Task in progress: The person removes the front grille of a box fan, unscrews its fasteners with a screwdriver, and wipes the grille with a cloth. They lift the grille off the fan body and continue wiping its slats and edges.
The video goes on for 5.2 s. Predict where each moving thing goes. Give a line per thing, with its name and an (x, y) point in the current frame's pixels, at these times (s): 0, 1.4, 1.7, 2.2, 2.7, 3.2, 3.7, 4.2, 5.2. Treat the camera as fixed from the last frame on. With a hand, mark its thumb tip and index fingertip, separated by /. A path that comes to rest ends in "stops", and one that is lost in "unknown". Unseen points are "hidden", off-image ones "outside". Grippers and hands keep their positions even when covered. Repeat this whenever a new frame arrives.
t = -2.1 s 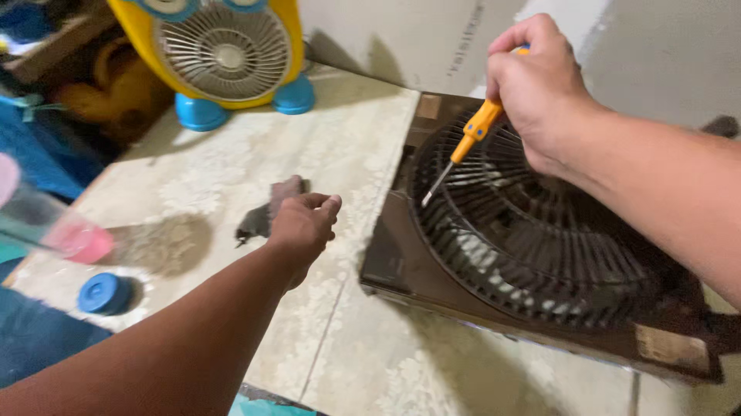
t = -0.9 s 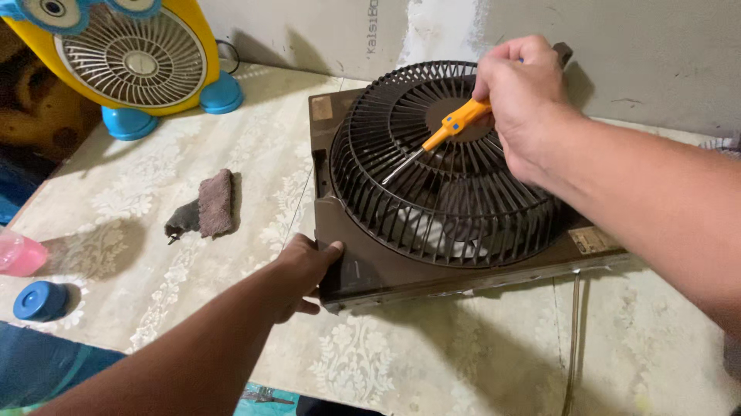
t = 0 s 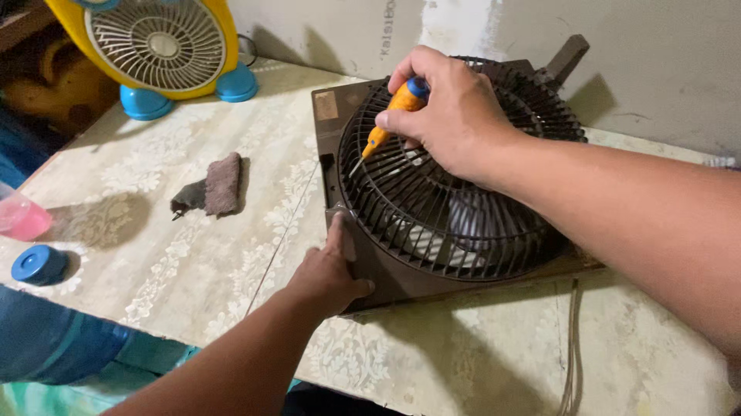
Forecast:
orange screwdriver with blue cap: (386, 125) (345, 127) (340, 129) (338, 140) (341, 135) (337, 128) (335, 130) (343, 127) (352, 136)
left hand: (370, 294)/(329, 208) (371, 297)/(351, 209) (373, 299)/(353, 212) (375, 298)/(353, 209) (375, 300)/(352, 217) (371, 296)/(355, 211) stops
right hand: (385, 119)/(401, 95) (341, 119)/(347, 102) (327, 121)/(343, 102) (318, 125)/(356, 112) (316, 116)/(362, 111) (315, 111)/(352, 102) (319, 124)/(339, 103) (330, 118)/(333, 101) (340, 115)/(357, 104)

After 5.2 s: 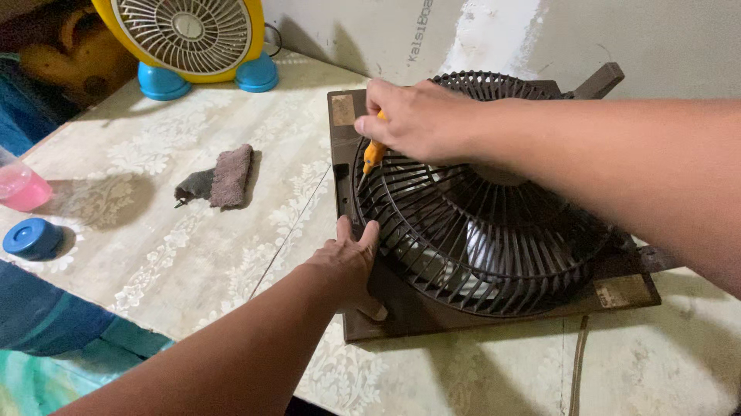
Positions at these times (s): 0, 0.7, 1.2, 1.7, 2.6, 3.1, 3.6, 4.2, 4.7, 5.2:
orange screwdriver with blue cap: (374, 151) (371, 149) (375, 151) (374, 142) (375, 149) (375, 145) (374, 137) (366, 137) stops
left hand: (377, 326)/(370, 230) (377, 326)/(368, 233) (365, 284)/(367, 230) (358, 217)/(350, 186) (355, 213)/(357, 198) (351, 192)/(354, 195) (361, 184)/(362, 206) (361, 192)/(365, 206) stops
right hand: (365, 128)/(383, 117) (366, 137)/(381, 114) (364, 135)/(385, 112) (363, 140)/(376, 108) (364, 140)/(381, 126) (374, 133)/(372, 117) (361, 111)/(384, 106) (352, 117)/(369, 99) (349, 117)/(369, 101) (353, 117)/(374, 104)

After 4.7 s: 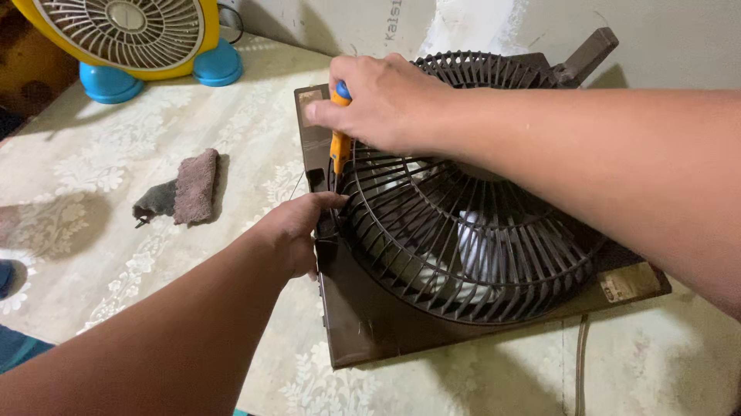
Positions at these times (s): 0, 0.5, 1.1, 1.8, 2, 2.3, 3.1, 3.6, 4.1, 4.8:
orange screwdriver with blue cap: (340, 141) (344, 142) (348, 144) (350, 147) (353, 145) (354, 146) (351, 138) (354, 136) (363, 112) (243, 52)
left hand: (342, 198)/(351, 214) (343, 200)/(351, 215) (344, 200)/(350, 214) (345, 202)/(350, 219) (344, 203)/(353, 218) (345, 204)/(355, 217) (345, 202)/(347, 220) (343, 199)/(340, 196) (331, 188)/(327, 179) (203, 125)/(190, 138)
right hand: (320, 120)/(343, 97) (325, 120)/(349, 101) (324, 121)/(358, 103) (331, 121)/(356, 108) (324, 112)/(365, 110) (336, 119)/(369, 117) (336, 114)/(352, 104) (344, 107)/(361, 95) (362, 82)/(374, 75) (257, 5)/(274, 11)

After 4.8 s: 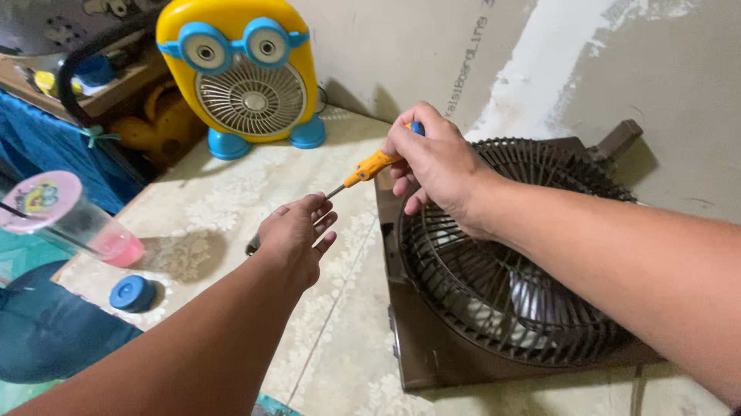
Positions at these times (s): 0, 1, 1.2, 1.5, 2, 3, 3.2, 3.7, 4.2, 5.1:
orange screwdriver with blue cap: (373, 165) (316, 197) (311, 206) (310, 214) (308, 238) (352, 211) (387, 198) (664, 198) outside outside
left hand: (321, 197)/(309, 204) (255, 258)/(253, 266) (250, 266)/(248, 266) (244, 268)/(245, 264) (240, 269)/(243, 265) (279, 228)/(276, 227) (304, 214)/(303, 214) (499, 177)/(493, 174) outside outside
right hand: (388, 142)/(393, 140) (338, 174)/(344, 179) (331, 183)/(337, 190) (326, 206)/(332, 208) (323, 251)/(329, 235) (374, 235)/(383, 214) (412, 231)/(417, 208) (661, 219)/(657, 222) outside outside

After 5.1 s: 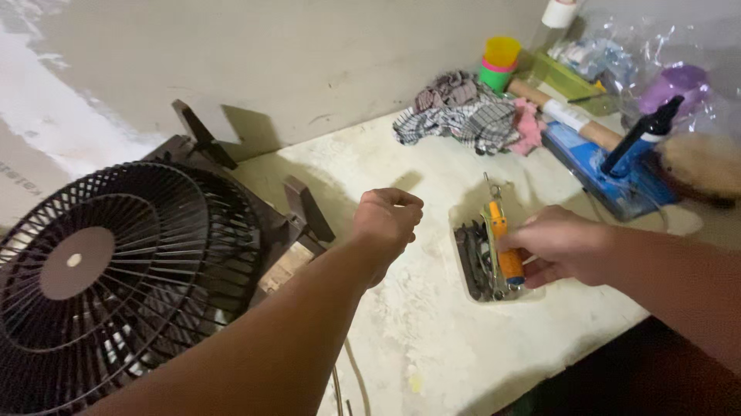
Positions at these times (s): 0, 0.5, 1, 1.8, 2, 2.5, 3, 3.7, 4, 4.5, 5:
orange screwdriver with blue cap: (501, 233) (509, 265) (497, 273) (467, 249) stops
round dark brown fan grille: (110, 283) (110, 283) (110, 283) (110, 283) (110, 283) (110, 283) (110, 283) (109, 279) (109, 277) (107, 277) (83, 274)
left hand: (417, 214)/(422, 211) (436, 238)/(438, 237) (423, 249)/(426, 246) (371, 199)/(378, 197) (311, 174)/(319, 174) (64, 198)/(83, 199) outside (5, 317)/outside outside outside outside
right hand: (498, 242)/(502, 253) (508, 279)/(520, 285) (487, 279)/(510, 286) (406, 165)/(424, 177) (341, 145)/(368, 167) (163, 141)/(191, 168) (163, 189)/(215, 175) (172, 214)/(215, 198) (203, 208)/(220, 208) (211, 210)/(226, 211) (194, 207)/(210, 205)

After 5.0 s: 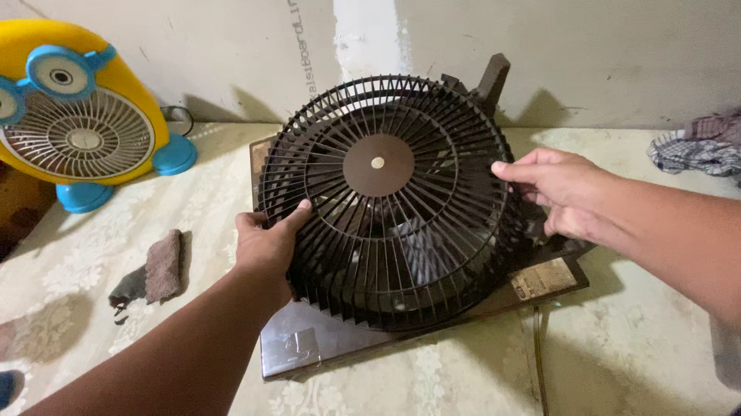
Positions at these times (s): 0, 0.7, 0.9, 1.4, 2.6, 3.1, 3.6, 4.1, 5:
round dark brown fan grille: (384, 196) (383, 156) (372, 136) (279, 132) (40, 101) (234, 111) (292, 134) (285, 133) (271, 80)
mauve and grey cloth: (156, 270) (156, 270) (156, 270) (156, 270) (156, 270) (156, 270) (156, 270) (158, 244) outside
left hand: (308, 204)/(269, 219) (275, 150)/(235, 168) (249, 126)/(212, 142) (77, 92)/(52, 140) outside (41, 230)/(73, 228) (151, 269)/(174, 248) (172, 271)/(180, 261) outside
right hand: (496, 173)/(508, 177) (523, 115)/(535, 124) (521, 87)/(534, 98) (428, 80)/(447, 92) (246, 52)/(228, 76) (372, 105)/(355, 113) (415, 151)/(403, 161) (411, 156)/(390, 161) (437, 60)/(395, 84)

